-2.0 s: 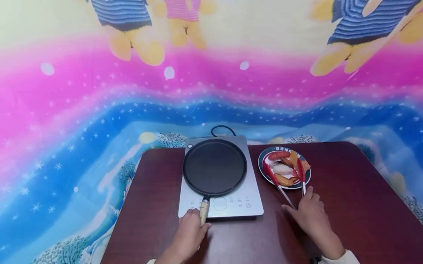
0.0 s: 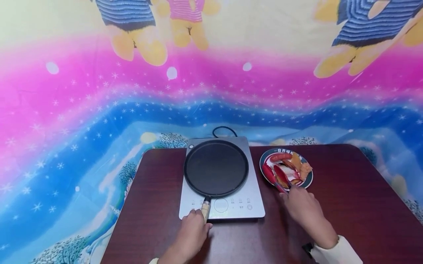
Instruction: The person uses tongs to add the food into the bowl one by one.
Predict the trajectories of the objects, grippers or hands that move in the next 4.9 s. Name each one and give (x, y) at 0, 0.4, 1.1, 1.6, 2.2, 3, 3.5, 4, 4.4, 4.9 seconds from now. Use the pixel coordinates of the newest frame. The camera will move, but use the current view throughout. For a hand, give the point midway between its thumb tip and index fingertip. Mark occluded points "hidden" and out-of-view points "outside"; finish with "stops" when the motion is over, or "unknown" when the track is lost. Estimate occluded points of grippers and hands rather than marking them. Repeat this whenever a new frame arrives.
red-tipped metal tongs: (283, 185) (277, 183) (277, 180) (278, 177) (270, 162) (248, 151) (237, 150) (235, 149) (233, 148) (232, 148)
red food piece: (270, 164) (270, 164) (269, 165) (264, 161) (250, 147) (226, 143) (217, 144) stops
right hand: (290, 195) (283, 194) (281, 194) (285, 184) (279, 172) (256, 157) (249, 155) (245, 153) (243, 152) (242, 150)

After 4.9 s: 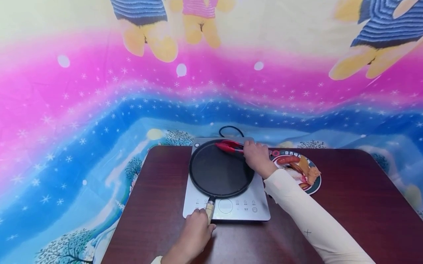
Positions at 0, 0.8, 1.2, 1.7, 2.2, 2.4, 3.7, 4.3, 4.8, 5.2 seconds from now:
red-tipped metal tongs: (239, 148) (239, 150) (239, 151) (243, 141) (271, 137) (282, 142) (321, 179) stops
right hand: (249, 151) (250, 154) (249, 154) (250, 145) (273, 140) (285, 146) (329, 184) (328, 182) (327, 180) (332, 179)

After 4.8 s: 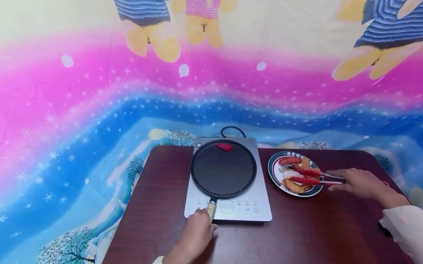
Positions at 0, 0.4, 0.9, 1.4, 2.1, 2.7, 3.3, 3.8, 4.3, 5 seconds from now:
red-tipped metal tongs: (323, 178) (325, 177) (323, 172) (313, 167) (289, 159) (270, 157) (260, 157) (257, 157) stops
white shrimp sushi with pink tail: (293, 175) (294, 171) (291, 164) (282, 159) (261, 154) (244, 152) (238, 152) stops
right hand: (330, 181) (334, 180) (332, 175) (323, 171) (298, 163) (277, 160) (267, 161) (265, 162) stops

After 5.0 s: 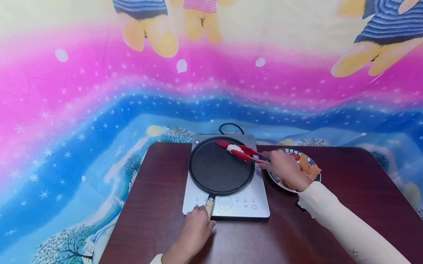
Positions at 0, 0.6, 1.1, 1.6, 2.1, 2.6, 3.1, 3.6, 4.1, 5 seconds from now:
red-tipped metal tongs: (256, 156) (256, 157) (264, 156) (286, 163) (310, 171) (312, 172) (308, 172) stops
right hand: (262, 161) (263, 161) (270, 160) (293, 166) (319, 175) (320, 177) (315, 176) stops

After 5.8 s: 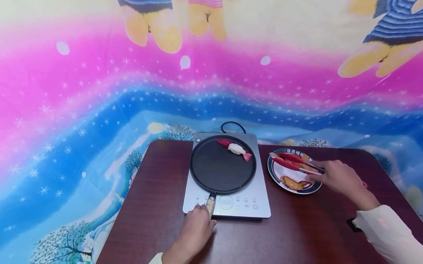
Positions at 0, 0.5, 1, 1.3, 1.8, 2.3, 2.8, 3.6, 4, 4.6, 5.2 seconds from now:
red-tipped metal tongs: (303, 166) (280, 153) (251, 148) (242, 147) (231, 148) (229, 149) (229, 149) (229, 149) (229, 146) (269, 147) (301, 169)
small tan seafood piece: (276, 156) (253, 145) (226, 143) (218, 143) (210, 146) stops
right hand: (312, 171) (286, 157) (257, 151) (247, 151) (236, 151) (233, 152) (233, 152) (233, 153) (234, 150) (272, 150) (308, 174)

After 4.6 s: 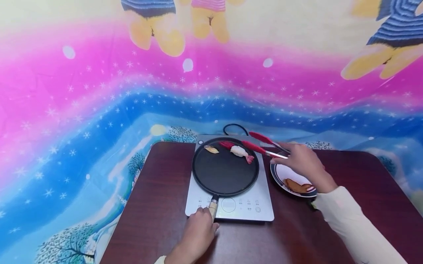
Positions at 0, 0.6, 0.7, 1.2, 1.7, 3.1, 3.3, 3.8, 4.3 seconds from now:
red-tipped metal tongs: (272, 149) (304, 171) (306, 177) (320, 191) (320, 191) (316, 187) (314, 184) (311, 180) (293, 172)
brown chicken wing: (297, 187) (297, 187) (297, 187) (297, 187) (297, 187) (296, 181) (294, 178) (287, 174) (265, 167)
right hand: (275, 152) (312, 177) (315, 181) (330, 194) (329, 194) (325, 192) (324, 190) (320, 185) (299, 176)

